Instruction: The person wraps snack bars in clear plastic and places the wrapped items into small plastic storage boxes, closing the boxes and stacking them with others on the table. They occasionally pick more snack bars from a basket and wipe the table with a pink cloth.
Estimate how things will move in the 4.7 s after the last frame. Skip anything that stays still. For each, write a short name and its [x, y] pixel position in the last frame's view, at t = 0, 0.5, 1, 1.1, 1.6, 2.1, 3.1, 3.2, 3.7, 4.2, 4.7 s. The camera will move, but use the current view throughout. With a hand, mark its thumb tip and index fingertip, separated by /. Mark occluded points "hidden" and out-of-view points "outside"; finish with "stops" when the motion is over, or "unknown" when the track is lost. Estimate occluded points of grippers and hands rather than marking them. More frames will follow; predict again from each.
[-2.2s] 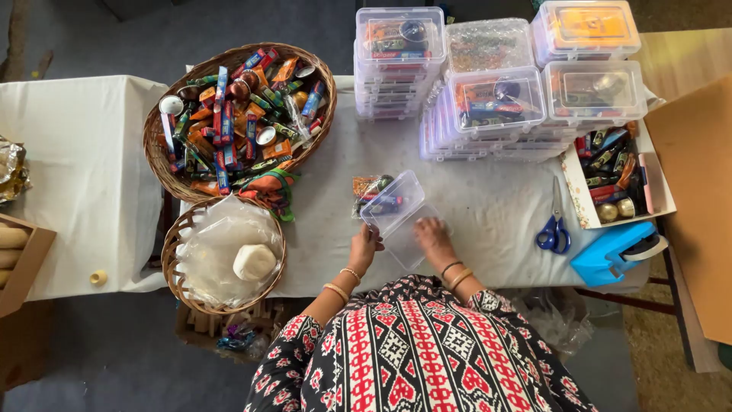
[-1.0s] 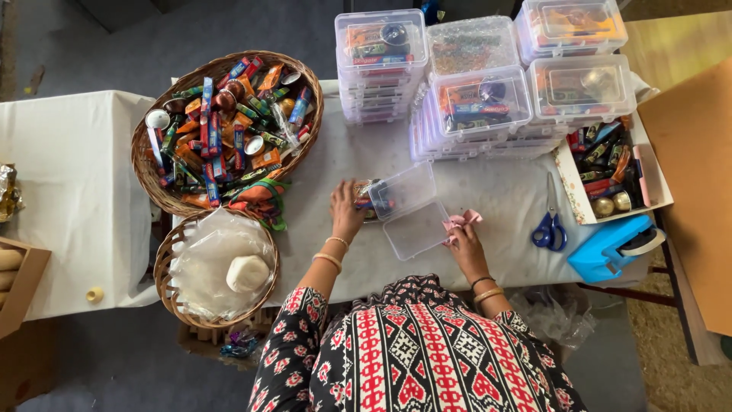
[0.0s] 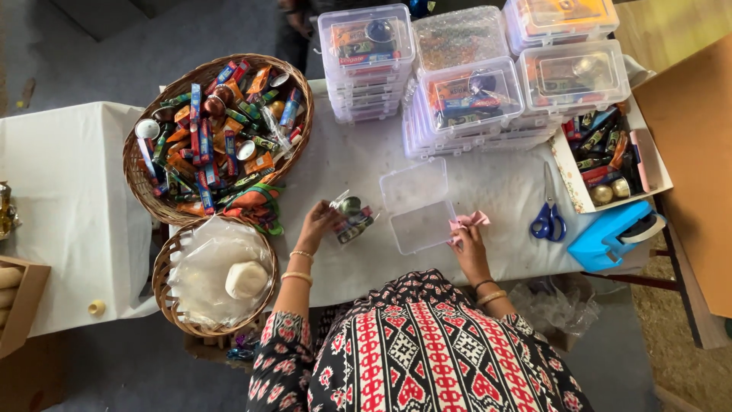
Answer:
clear plastic box with hinged lid: [420, 208] [420, 208] [420, 208] [420, 208] [420, 208] [420, 208] [420, 208] [420, 208] [431, 197] [430, 203] [429, 217]
pink cloth: [468, 223] [451, 223] [456, 226] [457, 224] [471, 219] [473, 219] [521, 220] stops
plastic-wrapped bundle of snack bars: [352, 217] [402, 222] [415, 220] stops
left hand: [333, 208]/[335, 208] [389, 205]/[391, 204] [405, 216]/[408, 203] [404, 222]/[408, 200] [401, 239]/[396, 204] [402, 239]/[396, 204] [404, 237]/[398, 201] [405, 237]/[398, 201] [392, 210]/[382, 188] [386, 198]/[375, 183] [379, 239]/[385, 218]
right hand: [449, 242]/[453, 233] [439, 240]/[442, 221] [453, 244]/[459, 223] [447, 238]/[452, 219] [422, 216]/[423, 199] [426, 220]/[432, 201] [453, 223]/[452, 207] [438, 232]/[435, 214] [444, 240]/[439, 221] [449, 244]/[447, 223] [493, 218]/[505, 202]

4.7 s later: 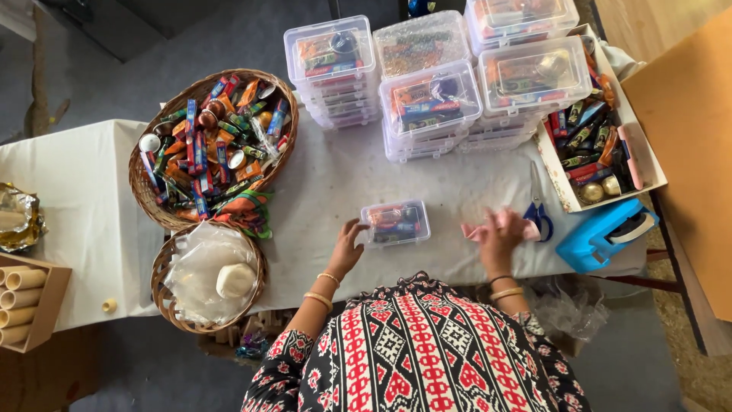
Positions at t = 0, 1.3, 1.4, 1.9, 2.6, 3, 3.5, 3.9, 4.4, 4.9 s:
clear plastic box with hinged lid: [395, 223] [400, 224] [391, 228] [404, 230] [396, 222] [355, 203] [351, 157] [348, 154] stops
pink cloth: [500, 228] [377, 218] [389, 212] [448, 211] [451, 216] [446, 229] [438, 234] stops
plastic-wrapped bundle of snack bars: [395, 224] [395, 224] [395, 224] [403, 230] [396, 222] [356, 203] [351, 158] [347, 155] stops
left hand: [363, 245]/[367, 224] [373, 247]/[361, 227] [373, 249]/[363, 229] [375, 243]/[370, 225] [366, 237]/[364, 220] [332, 225]/[326, 213] [330, 174]/[321, 164] [341, 172]/[320, 162] [346, 130]/[340, 119] [359, 88]/[366, 80]
right hand: [474, 225]/[484, 208] [370, 242]/[367, 212] [397, 213]/[392, 197] [451, 218]/[442, 214] [460, 222]/[444, 212] [453, 234]/[457, 229] [447, 243]/[449, 222] [443, 244]/[447, 226] [442, 241]/[448, 224] [448, 242]/[452, 225]

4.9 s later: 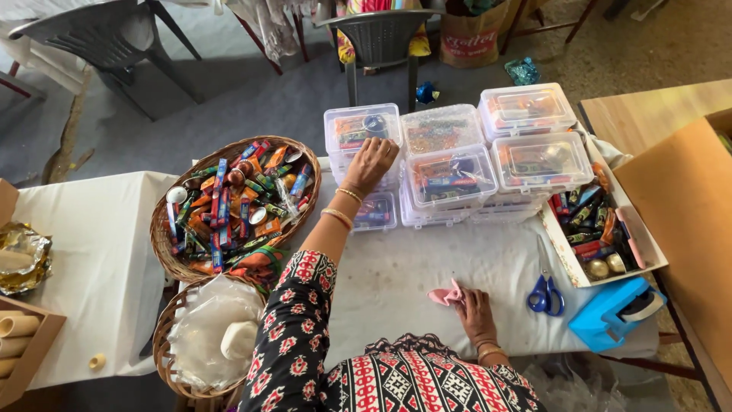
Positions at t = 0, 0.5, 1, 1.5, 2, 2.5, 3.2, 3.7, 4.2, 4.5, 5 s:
left hand: [383, 154]/[390, 147] [388, 159]/[398, 139] [379, 158]/[398, 140] [390, 149]/[398, 135] [390, 165]/[392, 155] [386, 159]/[382, 162] [384, 156]/[382, 163] [378, 175]/[378, 178] [381, 165]/[379, 173] [380, 164]/[380, 174] [380, 184]/[379, 190]

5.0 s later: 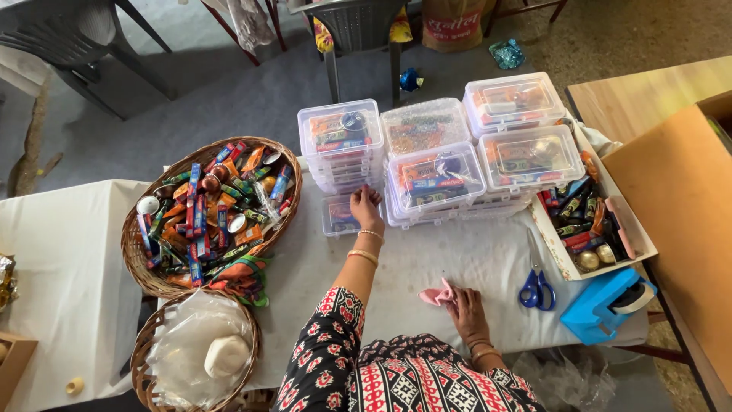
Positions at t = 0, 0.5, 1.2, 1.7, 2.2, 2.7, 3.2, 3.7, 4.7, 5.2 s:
left hand: [364, 183]/[364, 189] [364, 172]/[364, 178] [363, 174]/[361, 180] [364, 189]/[363, 191] [365, 180]/[363, 187] [365, 199]/[362, 197] [366, 185]/[366, 186] [363, 185]/[362, 187] [349, 347]/[346, 317] [284, 382]/[283, 382]

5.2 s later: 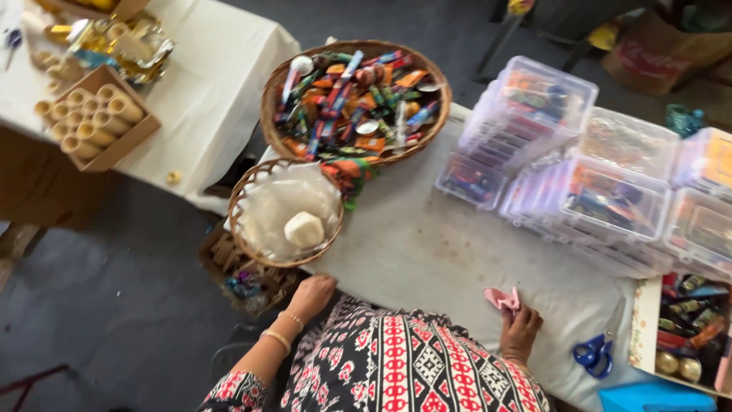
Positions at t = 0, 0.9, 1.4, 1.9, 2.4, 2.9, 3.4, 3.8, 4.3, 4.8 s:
pink cloth: [502, 299] [502, 300] [481, 318] [481, 333] [465, 290] [438, 291] [459, 315] [450, 307] [454, 314] [479, 318]
black and green snack bar: hidden hidden hidden hidden [419, 240] [437, 265] [457, 292] [452, 277] [446, 261] [443, 236]
left hand: [331, 288]/[330, 287] [280, 202]/[276, 191] [348, 146]/[350, 142] [348, 147]/[348, 145] [410, 237]/[408, 231] [446, 301]/[450, 288] [452, 289]/[458, 277] [457, 306]/[463, 298] [430, 248]/[433, 242] [417, 215]/[419, 205]
right hand: [504, 305]/[517, 299] [504, 309]/[516, 302] [482, 327]/[490, 316] [480, 344]/[489, 332] [475, 294]/[480, 281] [445, 294]/[439, 293] [466, 321]/[448, 317] [451, 311]/[446, 302] [455, 326]/[457, 314] [478, 326]/[478, 319]

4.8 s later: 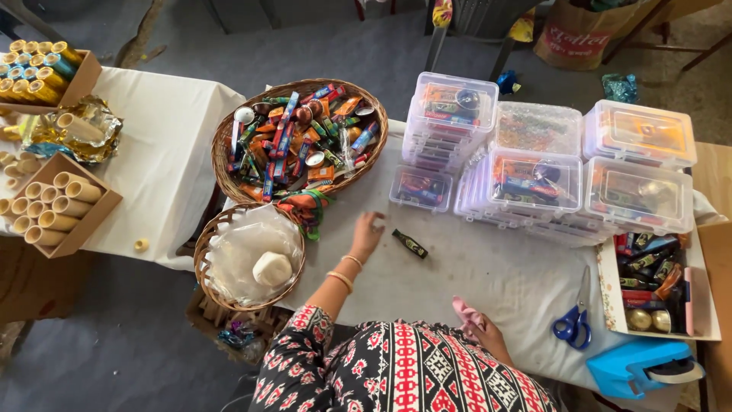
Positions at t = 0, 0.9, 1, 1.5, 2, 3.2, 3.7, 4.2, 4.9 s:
pink cloth: [467, 314] [466, 322] [465, 318] [417, 271] [418, 294] [474, 291] [472, 288] [477, 294] [474, 288]
left hand: [384, 227]/[383, 217] [318, 177]/[315, 170] [325, 180]/[319, 172] [419, 271]/[426, 269] [434, 293]/[442, 279] [372, 221]/[365, 211] [312, 165]/[305, 149] [301, 162]/[293, 163] [347, 220]/[349, 219]
right hand: [467, 322]/[466, 315] [467, 326]/[471, 320] [466, 324]/[470, 318] [425, 277]/[431, 251] [415, 299]/[418, 271] [474, 297]/[479, 290] [469, 298]/[477, 288] [474, 301]/[479, 293] [475, 294]/[477, 296]

